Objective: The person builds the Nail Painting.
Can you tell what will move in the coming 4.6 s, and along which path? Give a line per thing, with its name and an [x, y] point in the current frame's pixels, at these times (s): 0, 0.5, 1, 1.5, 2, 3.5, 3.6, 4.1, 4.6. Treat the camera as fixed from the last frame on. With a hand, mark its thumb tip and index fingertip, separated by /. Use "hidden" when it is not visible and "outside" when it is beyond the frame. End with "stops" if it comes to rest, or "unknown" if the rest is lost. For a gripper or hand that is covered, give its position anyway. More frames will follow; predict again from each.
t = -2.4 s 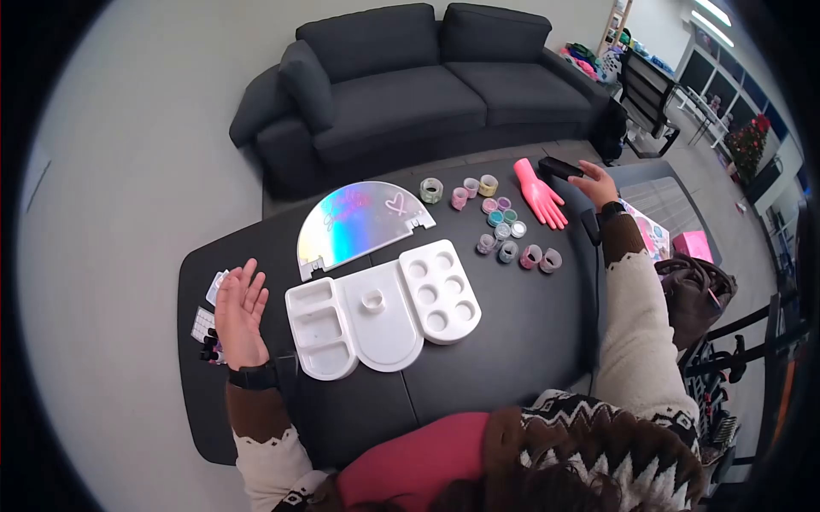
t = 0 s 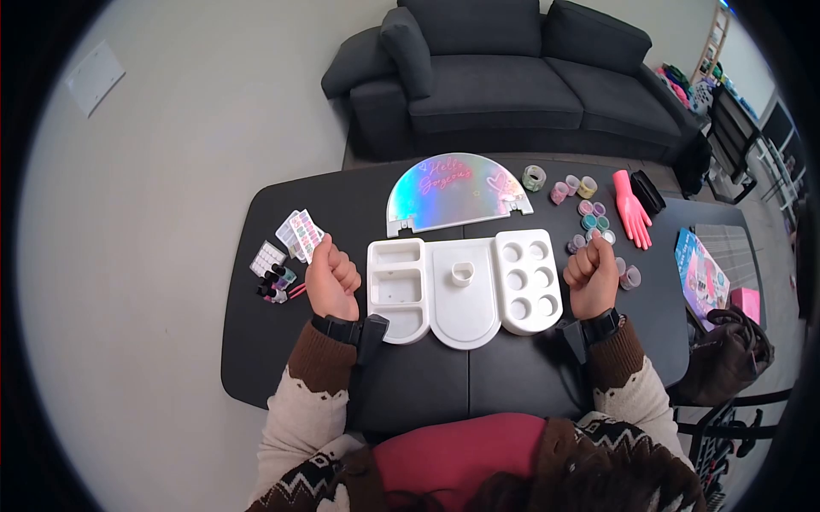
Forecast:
holographic semicircular backboard: [456, 192] [456, 192] [456, 192] [456, 192] [451, 168] [459, 212] [459, 209] [454, 214] [446, 213]
left hand: [326, 231]/[323, 268] [333, 231]/[329, 269] [333, 222]/[332, 249] [357, 197]/[373, 202] [369, 210]/[368, 186] [371, 241]/[373, 229] [368, 239]/[370, 222] [378, 238]/[381, 214] [381, 253]/[388, 237]
right hand: [595, 228]/[598, 261] [588, 229]/[592, 262] [605, 215]/[598, 240] [538, 176]/[523, 185] [532, 188]/[527, 186] [536, 218]/[538, 219] [535, 216]/[536, 214] [628, 203]/[624, 196] [586, 205]/[592, 198]

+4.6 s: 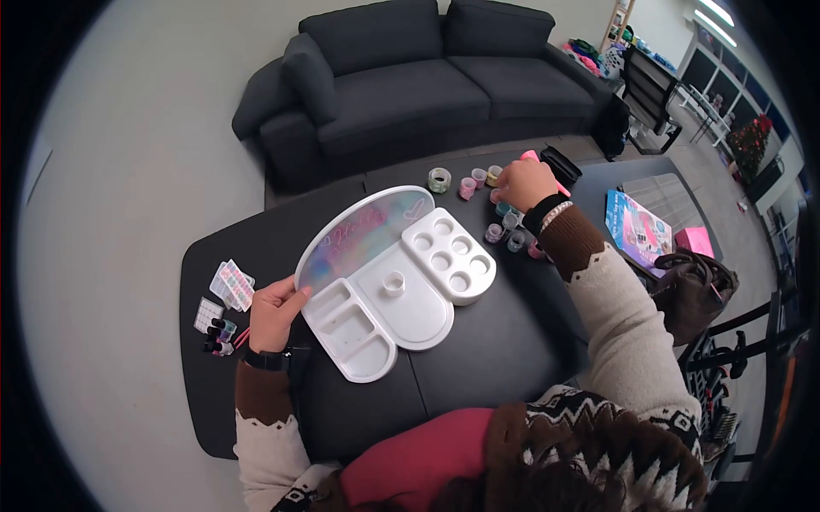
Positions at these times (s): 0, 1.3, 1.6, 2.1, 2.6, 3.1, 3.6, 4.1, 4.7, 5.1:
pink glitter pot: [497, 196] [418, 237] stops
purple glitter pot: hidden hidden [513, 191] [445, 215] [436, 223] stops
turquoise glitter pot: [502, 209] [502, 209] [502, 209] [502, 207] [502, 205] [502, 204] [443, 247] [439, 256] stops
green glitter pot: [516, 206] [516, 206] [516, 206] [516, 206] [516, 206] [516, 206] [516, 206] [502, 206] [483, 207] [456, 237]
right hand: [498, 194]/[503, 185] [458, 209]/[466, 197] [509, 189]/[521, 182] [453, 217]/[451, 208] [456, 204]/[451, 193] [502, 207]/[503, 191] [447, 248]/[438, 227] [486, 210]/[485, 199] [491, 211]/[493, 198] [459, 240]/[455, 225]

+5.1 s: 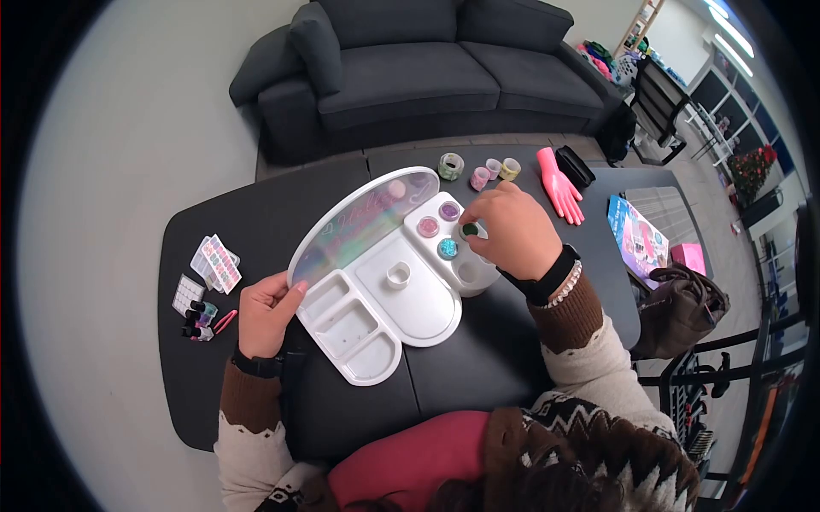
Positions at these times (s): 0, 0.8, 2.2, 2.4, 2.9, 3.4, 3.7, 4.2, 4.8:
holographic semicircular backboard: [360, 219] [359, 220] [360, 219] [360, 220] [357, 223] [378, 189] stops
white organizer tray: [405, 288] [406, 289] [405, 290] [405, 290] [405, 290] [384, 271] stops
silver glitter pot: hidden [508, 213] [449, 285] stops
white glitter pot: hidden hidden [491, 255] [490, 256] [490, 254] [483, 263] [465, 289] hidden hidden
light pink nail polish bottle: [192, 333] [192, 333] [192, 333] [192, 333] [192, 333] [192, 333] [192, 333] [187, 333] [306, 299]
left hand: [301, 283]/[308, 269] [302, 282]/[308, 268] [300, 280]/[306, 269] [299, 281]/[306, 269] [299, 282]/[304, 267] [233, 288]/[235, 264] [166, 329]/[159, 315] [178, 331]/[172, 323] [292, 300]/[290, 279]
right hand: [472, 235]/[469, 218] [515, 221]/[513, 208] [505, 257]/[504, 241] [499, 258]/[498, 244] [497, 258]/[494, 244] [492, 264]/[498, 246] [478, 277]/[486, 260] [457, 297]/[452, 256] [450, 306]/[447, 255]

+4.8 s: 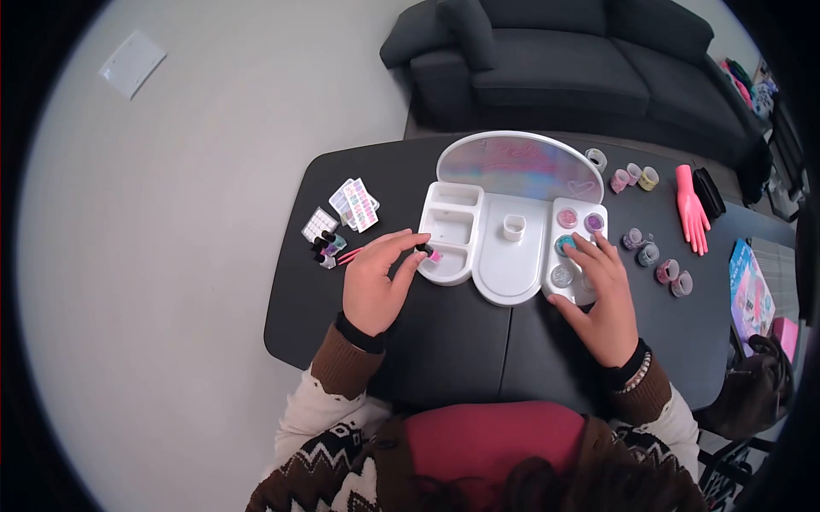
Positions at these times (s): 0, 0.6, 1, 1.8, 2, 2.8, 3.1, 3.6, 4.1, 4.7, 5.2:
bright pink nail polish bottle: [323, 247] [323, 247] [323, 247] [341, 230] [434, 258] [431, 250] stops
purple nail polish bottle: [331, 244] [331, 244] [331, 244] [331, 244] [331, 244] [331, 244] [327, 243] [321, 241] [445, 256] [441, 251] [441, 251]
left hand: [418, 251]/[421, 232] [413, 247]/[410, 223] [305, 239]/[302, 231] [319, 234]/[314, 223] [416, 260]/[421, 250] [426, 255]/[428, 225] [390, 246]/[371, 212] [312, 240]/[305, 235] [436, 259]/[434, 247] [430, 242]/[410, 214] [342, 235]/[333, 229]

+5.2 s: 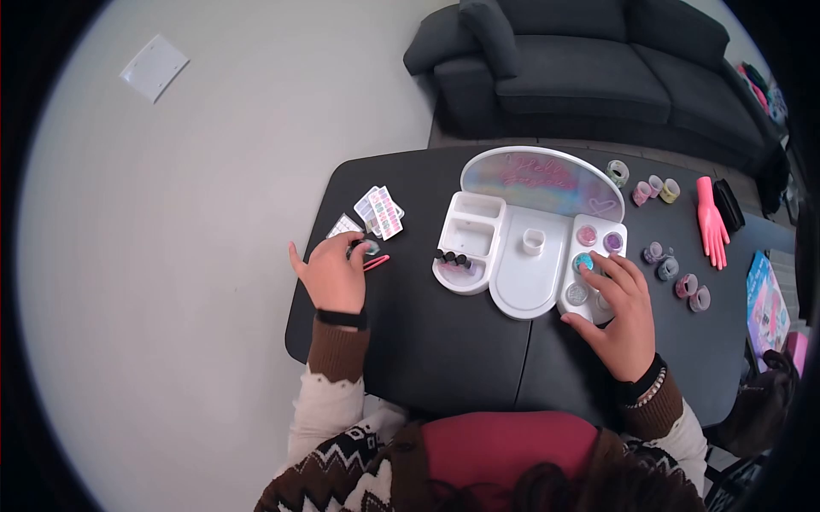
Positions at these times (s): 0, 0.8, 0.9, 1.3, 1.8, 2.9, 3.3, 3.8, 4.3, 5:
teal nail polish bottle: [368, 246] [480, 268] stops
silver nail polish bottle: [350, 267] [350, 267] [350, 267] [350, 267] [350, 267] [350, 267] [371, 269] [402, 272] [446, 272] [455, 286]
pink tweezers: [377, 262] [377, 262] [377, 262] [377, 262] [377, 262] [377, 262] [377, 262] [377, 262] [389, 262] [396, 262]
left hand: [366, 244]/[357, 238] [478, 266]/[481, 253] [478, 267]/[482, 254] [477, 265]/[479, 257] [467, 276]/[481, 233] [473, 274]/[470, 230] [358, 252]/[341, 232] [388, 268]/[383, 258] [446, 273]/[441, 261] [398, 261]/[391, 253]

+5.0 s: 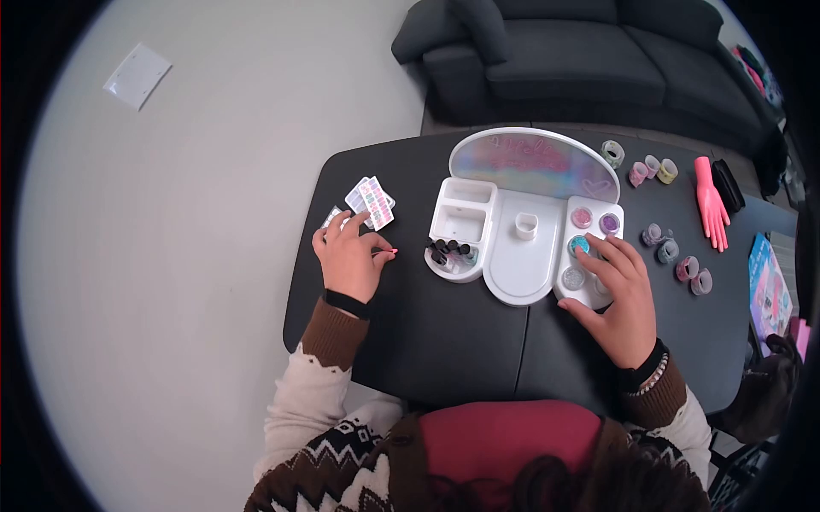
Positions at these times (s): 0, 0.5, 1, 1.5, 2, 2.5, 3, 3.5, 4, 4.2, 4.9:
holographic semicircular backboard: [534, 163] [534, 163] [534, 163] [515, 157] [469, 146] stops
white organizer tray: [523, 244] [523, 244] [523, 244] [530, 237] [499, 234] stops
pink tweezers: [387, 252] [467, 270] stops
clear greenish jar: [612, 154] [612, 154] [612, 154] [612, 154] [612, 154] [610, 151] [575, 260] [574, 283] stops
jar of yellow beads: [666, 172] [666, 172] [666, 172] [666, 172] [666, 172] [666, 172] [666, 172] [676, 168] [579, 281] [581, 284] [586, 286]
left hand: [390, 251]/[382, 243] [466, 273]/[466, 265] [435, 239]/[430, 236] [423, 199]/[426, 176] [403, 243]/[419, 201] [572, 302]/[587, 281] [576, 253]/[591, 248] [576, 278]/[586, 265] [576, 286]/[587, 264] stops
right hand: [572, 300]/[583, 251] [572, 299]/[583, 250] [576, 295]/[582, 244] [588, 271]/[614, 214] [630, 182]/[628, 155] [620, 157]/[619, 155] [608, 262]/[599, 243] [674, 166]/[673, 156] [586, 290]/[577, 273] [587, 297]/[578, 280] [588, 298]/[583, 275]

